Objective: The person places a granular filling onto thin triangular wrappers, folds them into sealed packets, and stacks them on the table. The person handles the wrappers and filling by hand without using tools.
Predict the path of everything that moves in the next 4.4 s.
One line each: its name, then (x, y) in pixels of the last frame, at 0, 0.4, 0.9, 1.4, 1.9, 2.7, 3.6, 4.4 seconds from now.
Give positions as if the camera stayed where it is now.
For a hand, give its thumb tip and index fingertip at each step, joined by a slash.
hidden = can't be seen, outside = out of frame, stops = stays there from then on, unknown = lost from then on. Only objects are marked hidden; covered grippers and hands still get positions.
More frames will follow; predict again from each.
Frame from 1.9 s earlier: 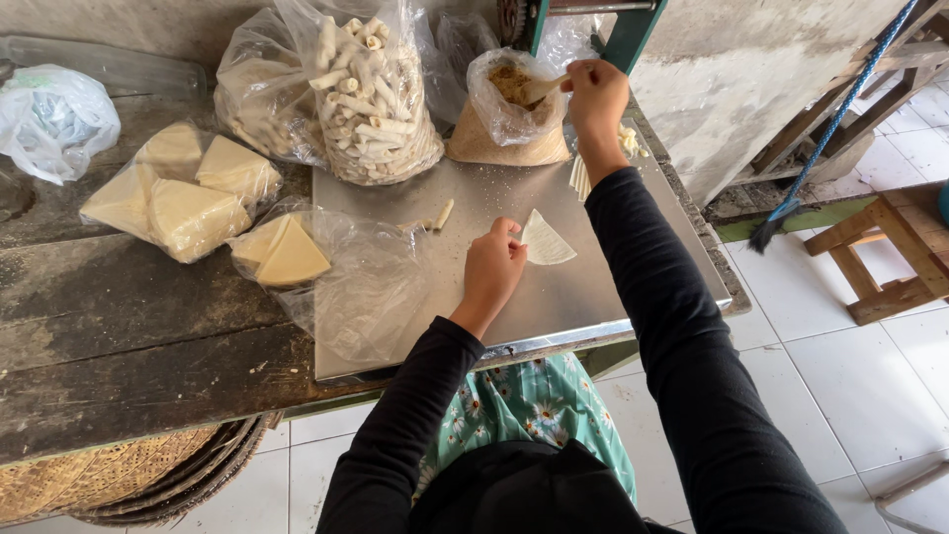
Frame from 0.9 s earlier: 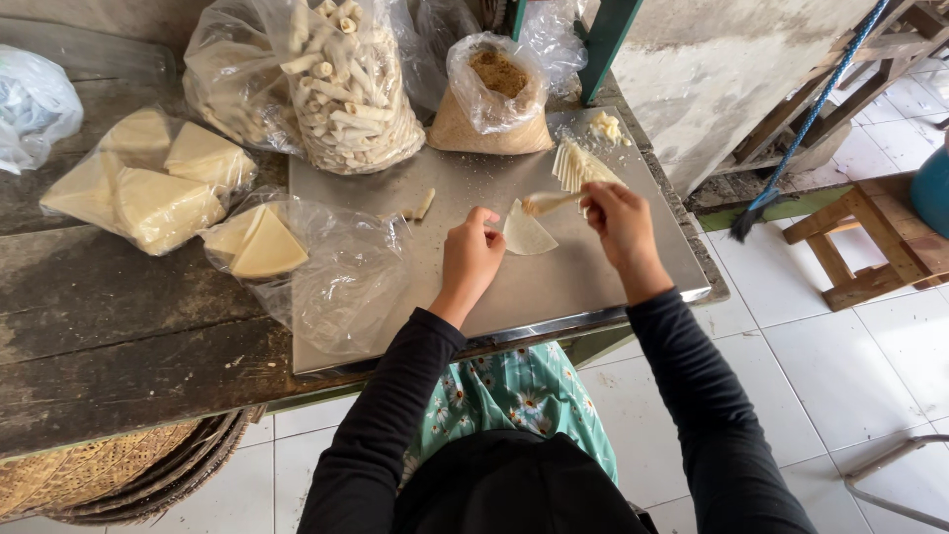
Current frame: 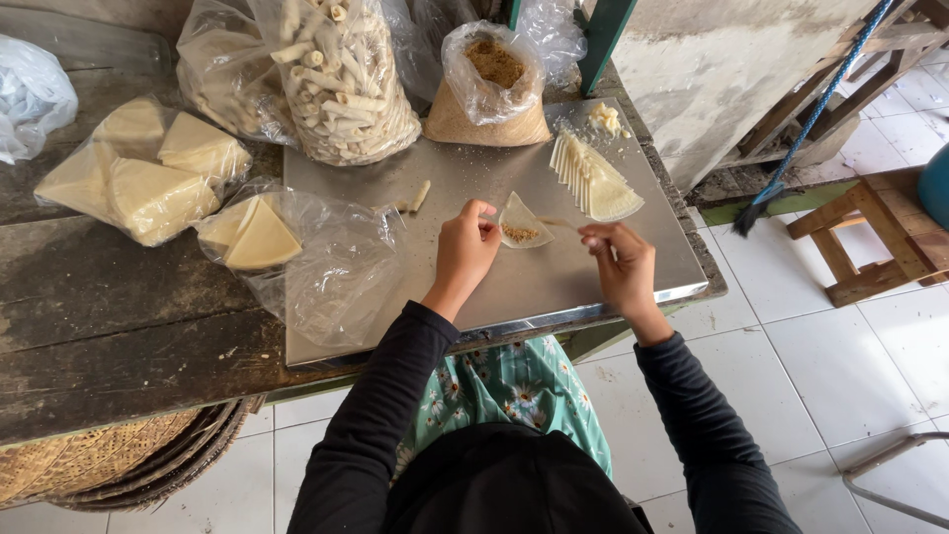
small pale plastic spoon: (564, 225) (515, 51) hidden hidden hidden hidden hidden hidden
left hand: (497, 227)/(492, 212) (502, 227)/(500, 211) (512, 237)/(511, 238) (517, 244)/(513, 240) (515, 243)/(513, 242) (504, 227)/(508, 227) (511, 228)/(503, 227) (512, 223)/(506, 219)
right hand: (588, 232)/(583, 228) (541, 72)/(546, 47) (544, 232)/(554, 222) (539, 228)/(546, 224) (531, 238)/(525, 221) (521, 230)/(520, 226) (521, 225)/(529, 222) (521, 220)/(528, 218)

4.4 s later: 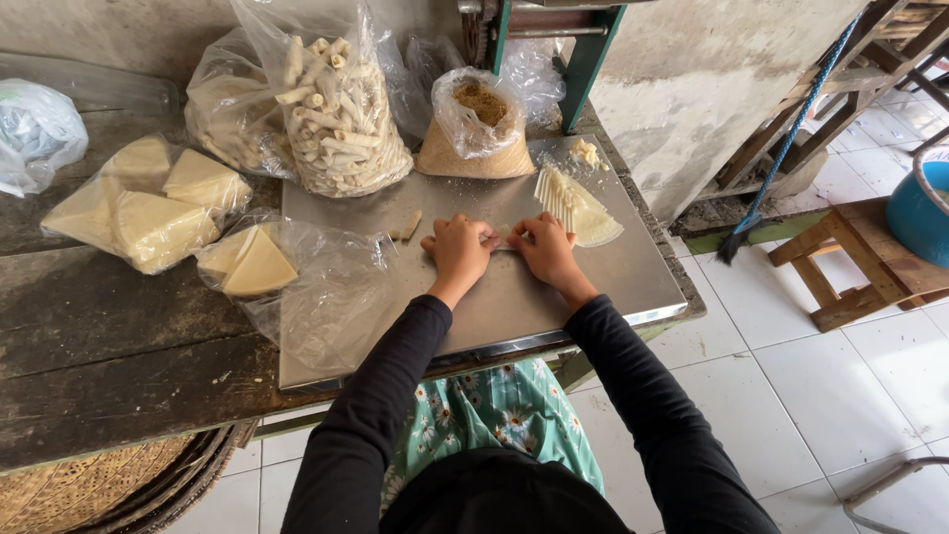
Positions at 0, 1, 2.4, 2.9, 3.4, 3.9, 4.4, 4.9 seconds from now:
thin triangular pastry wrapper: (503, 239) (500, 195) (489, 201) (405, 195) (395, 209) stops
thin triangular pastry wrapper: (593, 220) (593, 220) (593, 220) (593, 220) (591, 212) (592, 203) (550, 215) (504, 228)
left hand: (501, 241)/(495, 237) (498, 190)/(490, 193) (488, 195)/(476, 201) (403, 186)/(381, 188) (565, 238)/(575, 232) (569, 228)/(572, 229) (512, 210)/(510, 212) (486, 221)/(466, 225)
right hand: (510, 239)/(516, 237) (504, 190)/(517, 191) (524, 166)/(529, 176) (527, 164)/(532, 174) (596, 215)/(597, 204) (606, 193)/(606, 191) (546, 169)/(544, 166) (509, 161)/(513, 156)

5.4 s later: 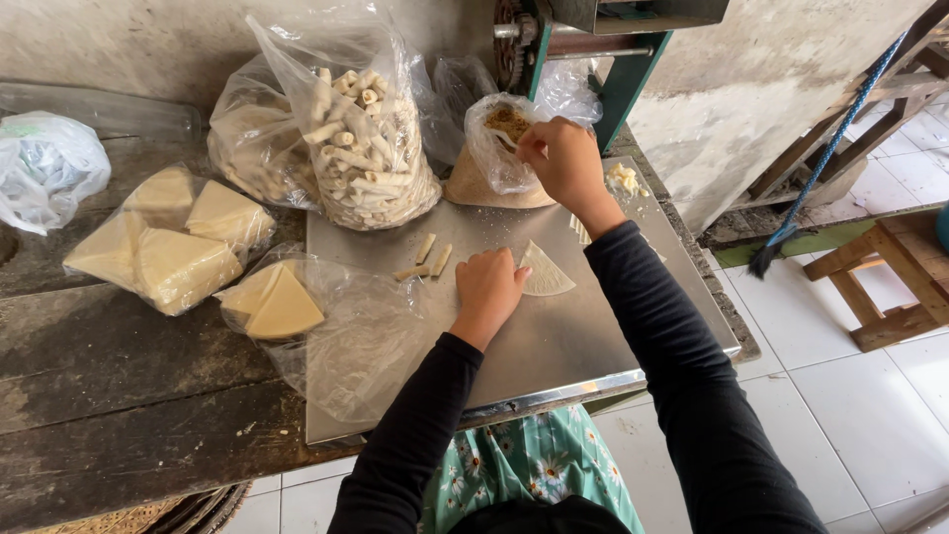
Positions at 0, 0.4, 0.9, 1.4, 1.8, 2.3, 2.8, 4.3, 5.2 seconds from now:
small pale plastic spoon: (507, 142) (517, 136) (528, 128) (569, 134) (568, 257) (550, 276) (572, 283) (514, 140) (514, 140)
left hand: (530, 271)/(506, 270) (525, 283)/(505, 270) (523, 272)/(516, 265) (517, 271)/(516, 269) (518, 275)/(517, 267) (521, 275)/(518, 265) (521, 276)/(518, 264) (537, 273)/(530, 259) (533, 287)/(530, 279)
right hand: (521, 149)/(524, 142) (520, 102)/(519, 100) (559, 105)/(547, 110) (619, 124)/(604, 127) (614, 241)/(600, 241) (585, 291)/(577, 282) (603, 307)/(596, 295) (561, 274)/(568, 273) (549, 289)/(541, 277)

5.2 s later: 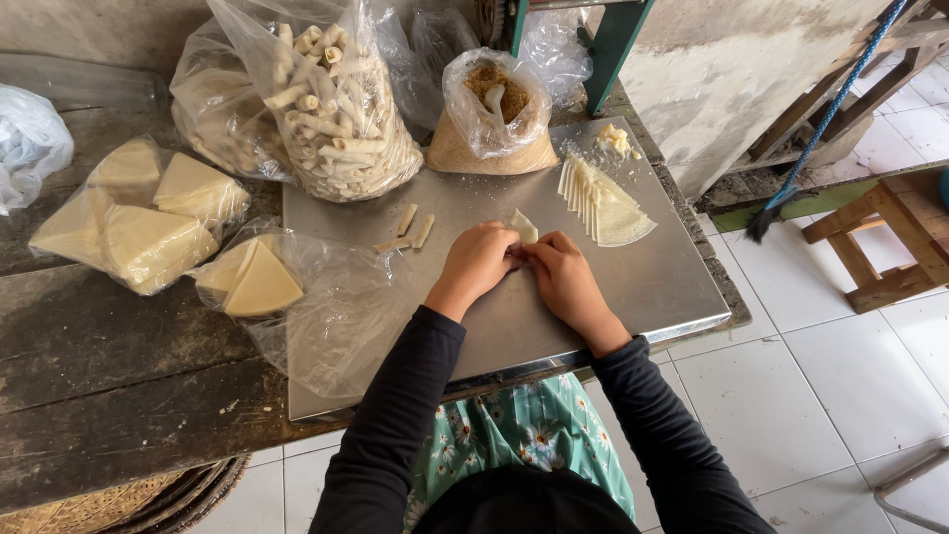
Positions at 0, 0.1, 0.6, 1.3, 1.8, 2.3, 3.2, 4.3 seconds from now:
left hand: (517, 259)/(514, 251) (516, 255)/(514, 249) (516, 261)/(514, 254) (517, 269)/(513, 253) (518, 260)/(510, 244) (511, 241)/(507, 242) (519, 246)/(514, 246) (514, 236)/(506, 235)
right hand: (532, 261)/(524, 248) (531, 261)/(524, 249) (532, 261)/(524, 248) (531, 253)/(526, 247) (525, 255)/(521, 248) (523, 244)/(525, 237) (522, 245)/(527, 231) (519, 235)/(532, 229)

